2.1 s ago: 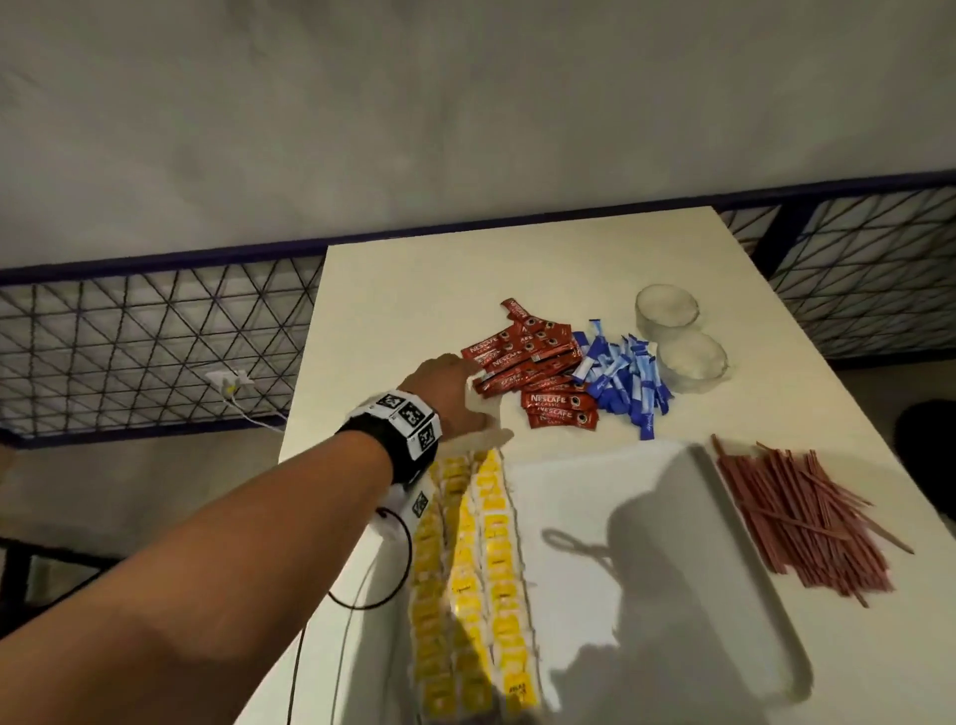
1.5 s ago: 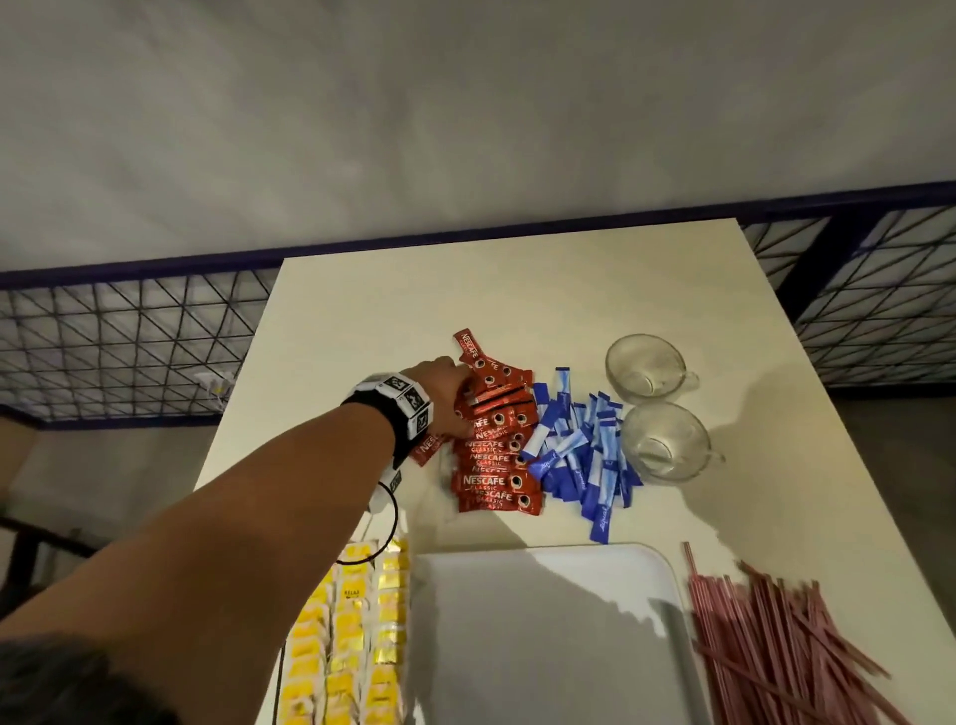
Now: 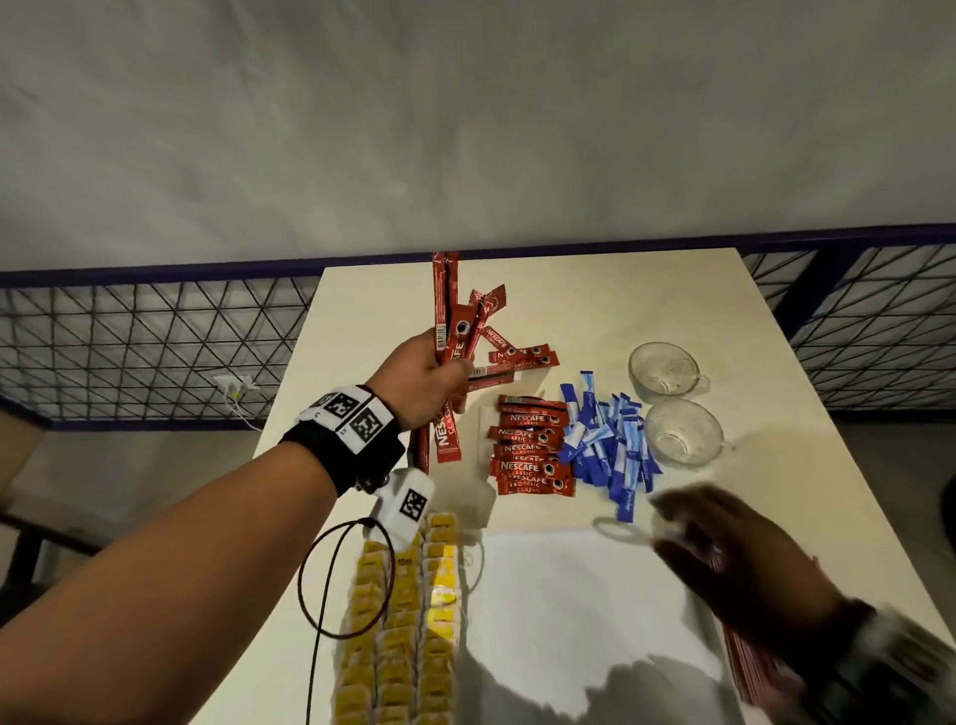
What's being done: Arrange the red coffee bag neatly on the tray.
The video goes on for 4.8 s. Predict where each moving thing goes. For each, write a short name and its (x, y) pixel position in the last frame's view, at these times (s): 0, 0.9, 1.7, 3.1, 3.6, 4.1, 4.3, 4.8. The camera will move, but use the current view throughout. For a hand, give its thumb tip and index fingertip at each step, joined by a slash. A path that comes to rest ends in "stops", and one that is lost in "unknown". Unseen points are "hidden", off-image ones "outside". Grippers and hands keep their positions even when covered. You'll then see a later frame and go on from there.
bunch of red coffee sachets: hidden (409, 542) (420, 600) (422, 522) (381, 486) (438, 598) (419, 590) (422, 580)

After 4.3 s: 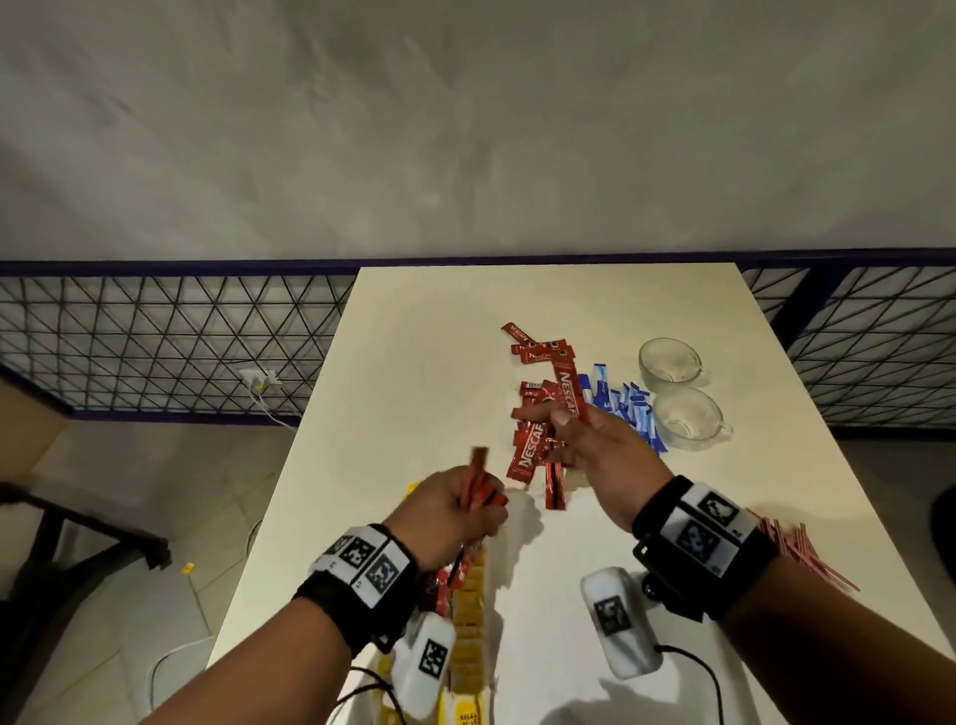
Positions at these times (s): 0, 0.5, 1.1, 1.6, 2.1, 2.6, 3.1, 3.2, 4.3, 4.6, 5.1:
bunch of red coffee sachets: (466, 519) (475, 500) (449, 481) (389, 528) (381, 541) (381, 547) (380, 547) (383, 540) (379, 547) (381, 560) (373, 567)
red Nescafe sachet: hidden hidden (521, 449) (528, 525) (525, 518) (523, 510) stops
red Nescafe sachet: hidden hidden (553, 485) (555, 476) (554, 477) (554, 472) (562, 460) (558, 443) (544, 538) (528, 531) (524, 527)
left hand: (506, 509)/(500, 504) (502, 439)/(526, 457) (487, 471)/(487, 461) (426, 515)/(422, 513) (416, 526)/(415, 520) (411, 531)/(413, 525) (410, 532)/(411, 522) (416, 523)/(416, 514) (415, 539)/(422, 513) (421, 551)/(418, 525) (408, 553)/(410, 528)
right hand: (550, 405)/(522, 414) (518, 442)/(491, 449) (536, 461)/(536, 462) (561, 533)/(557, 534) (560, 516)/(560, 522) (546, 501)/(559, 525) (558, 480)/(556, 491) (553, 469)/(552, 477) (585, 543)/(579, 545) (562, 534)/(564, 539) (548, 525)/(556, 540)

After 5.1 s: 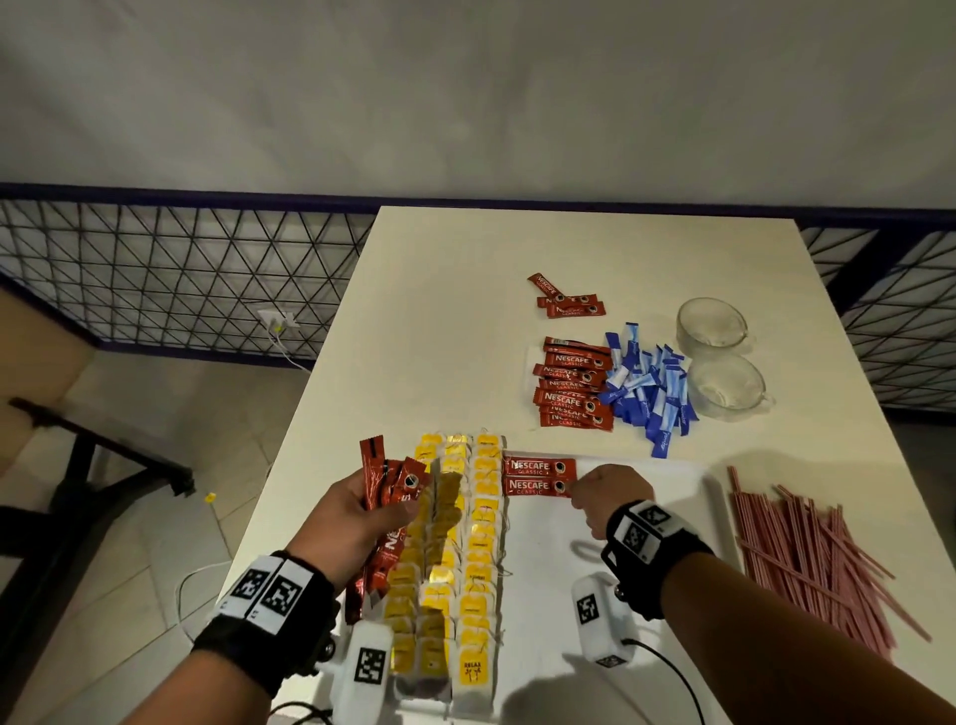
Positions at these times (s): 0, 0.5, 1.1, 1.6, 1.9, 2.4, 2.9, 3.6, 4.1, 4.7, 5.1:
bunch of red coffee sachets: (382, 516) (390, 515) (435, 493) (381, 512) (377, 516) (380, 514) (458, 551) (426, 522) (435, 509) (380, 544) (377, 546)
red Nescafe sachet: hidden hidden (509, 486) (542, 510) stops
red Nescafe sachet: hidden hidden hidden hidden hidden hidden (470, 506) (505, 481) (534, 489) (540, 521) (541, 519)
left hand: (419, 505)/(422, 479) (432, 510)/(429, 502) (485, 478)/(470, 469) (425, 494)/(417, 491) (420, 500)/(412, 496) (423, 498)/(416, 496) (502, 556)/(495, 549) (453, 476)/(468, 465) (467, 477)/(468, 488) (412, 512)/(416, 520) (410, 513)/(413, 524)
right hand: (565, 486)/(572, 501) (550, 444)/(565, 463) (544, 474)/(546, 481) (571, 509)/(577, 516) (566, 490)/(582, 508) (559, 492)/(585, 511) (471, 479)/(470, 485) (547, 478)/(544, 468) (572, 487)/(576, 490) (564, 517)/(571, 529) (568, 512)/(586, 530)

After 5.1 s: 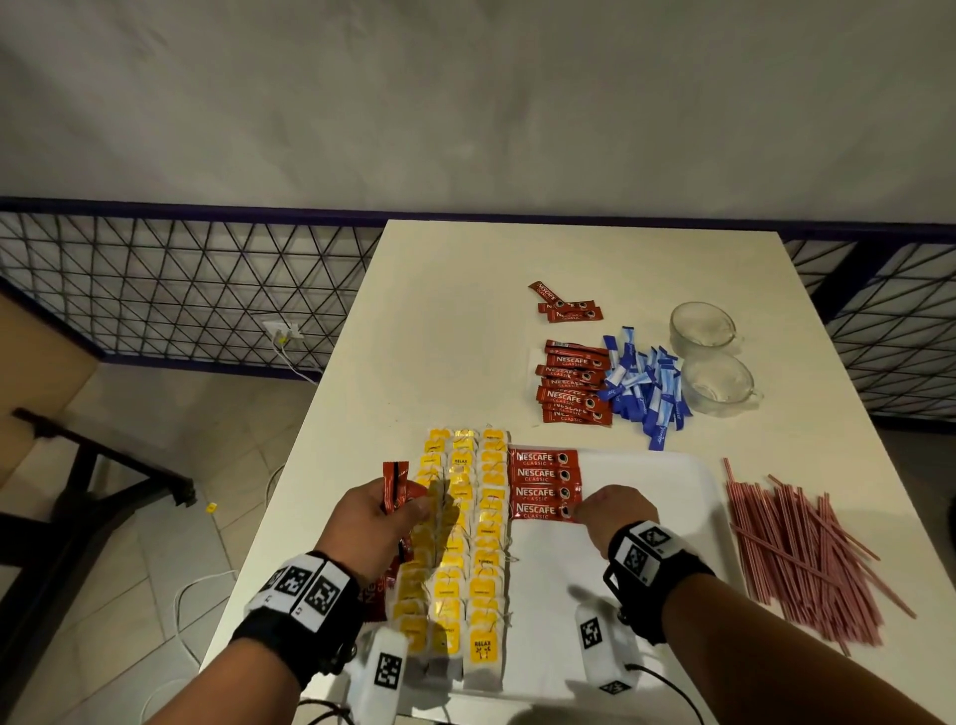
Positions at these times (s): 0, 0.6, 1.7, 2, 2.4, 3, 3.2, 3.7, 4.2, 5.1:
bunch of red coffee sachets: (393, 526) (417, 531) (451, 516) (428, 517) (417, 526) (413, 525) (414, 526) (415, 527) (416, 530) (401, 533)
red Nescafe sachet: hidden hidden (522, 471) (564, 522) (548, 543) (546, 529) stops
left hand: (423, 496)/(427, 506) (451, 511)/(449, 517) (498, 491)/(493, 474) (472, 492)/(464, 480) (465, 502)/(457, 489) (458, 501)/(453, 486) (459, 500)/(453, 488) (459, 502)/(454, 491) (463, 505)/(457, 496) (457, 515)/(451, 512)
right hand: (571, 502)/(588, 518) (530, 460)/(542, 469) (558, 474)/(563, 467) (597, 545)/(599, 531) (574, 526)/(591, 546) (579, 508)/(597, 536) (578, 508)/(594, 534) (578, 512)/(591, 533) (576, 513)/(590, 533) (488, 465)/(492, 477)

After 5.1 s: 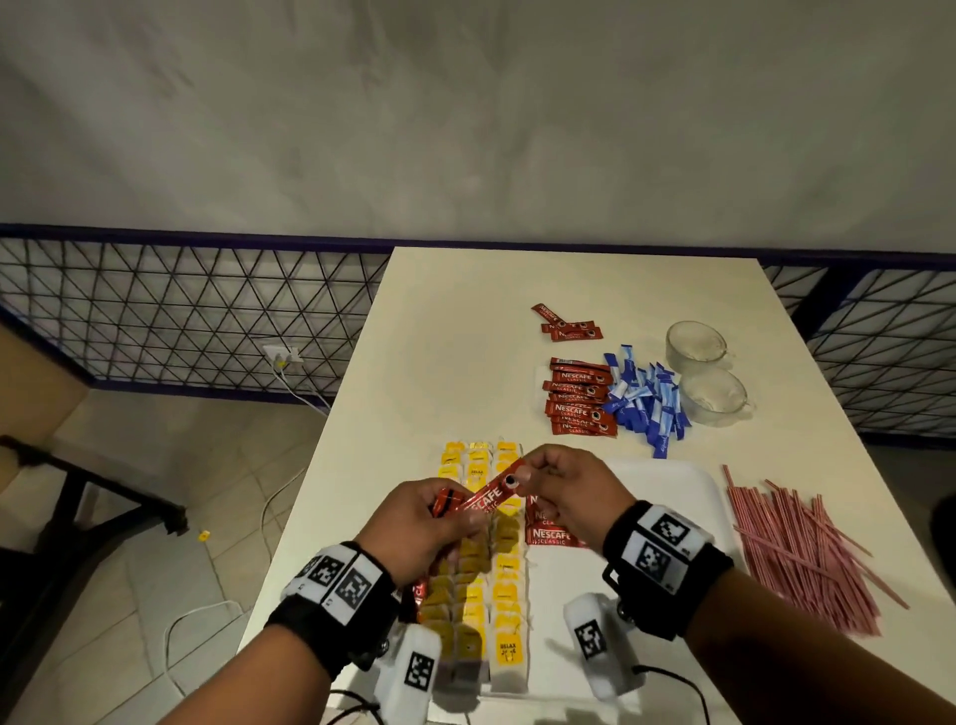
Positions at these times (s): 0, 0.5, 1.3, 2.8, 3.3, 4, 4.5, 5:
bunch of red coffee sachets: (433, 535) (433, 543) (418, 576) (499, 554) (475, 601) (461, 633) (392, 668) (383, 672)
red Nescafe sachet: (491, 493) (548, 514) (567, 558) stops
red Nescafe sachet: hidden hidden hidden (519, 522) (559, 514) (591, 554) (565, 581) (564, 576)
left hand: (486, 516)/(479, 514) (482, 513)/(480, 522) (462, 543)/(462, 548) (557, 543)/(538, 526) (533, 528)/(540, 515) (501, 532)/(504, 527) (449, 576)/(449, 566) (441, 578)/(439, 569)
right hand: (513, 469)/(518, 479) (588, 525)/(592, 529) (592, 554)/(606, 570) (531, 519)/(534, 528) (584, 492)/(585, 503) (629, 554)/(623, 557) (599, 580)/(605, 589) (589, 571)/(613, 594)

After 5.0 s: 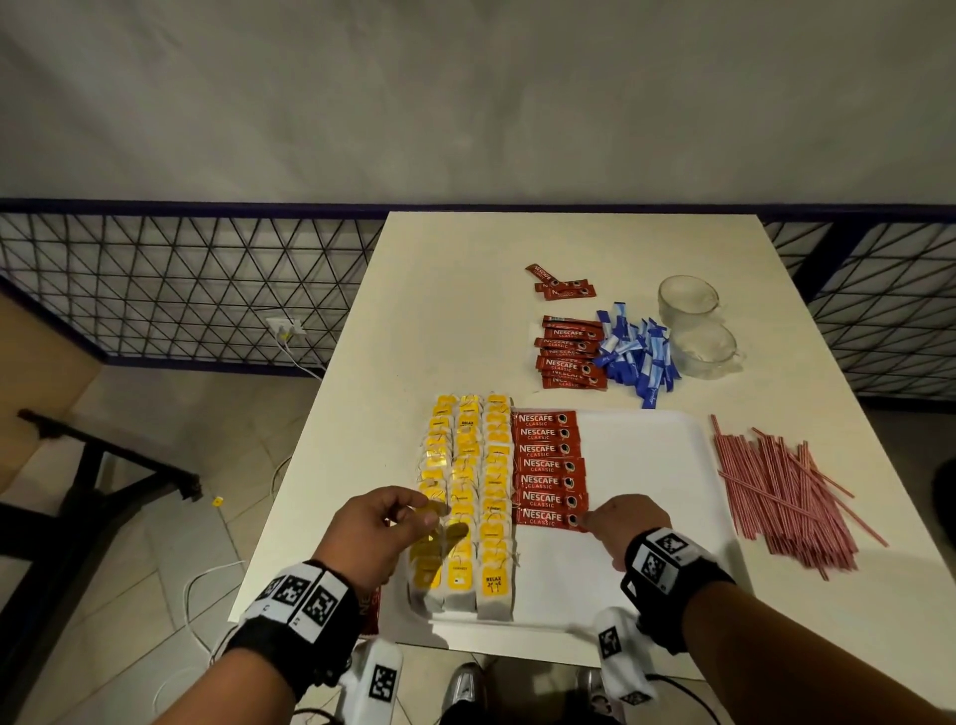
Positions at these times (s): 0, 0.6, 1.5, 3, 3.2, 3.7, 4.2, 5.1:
bunch of red coffee sachets: (373, 595) (380, 595) (459, 539) (495, 456) (503, 456) (451, 451) (469, 468) (424, 506)
red Nescafe sachet: hidden hidden hidden (507, 468) (520, 453) (526, 429) (533, 445) (553, 540)
left hand: (428, 513)/(427, 506) (438, 511)/(436, 503) (448, 404)/(484, 446) (511, 417)/(522, 421) (531, 422)/(537, 415) (463, 419)/(474, 433) (497, 444)/(496, 460) (455, 500)/(442, 532)
right hand: (575, 513)/(598, 534) (577, 510)/(597, 527) (469, 509)/(483, 511) (522, 440)/(515, 426) (516, 449)/(521, 431) (552, 430)/(559, 416) (561, 447)/(560, 443) (578, 537)/(595, 551)

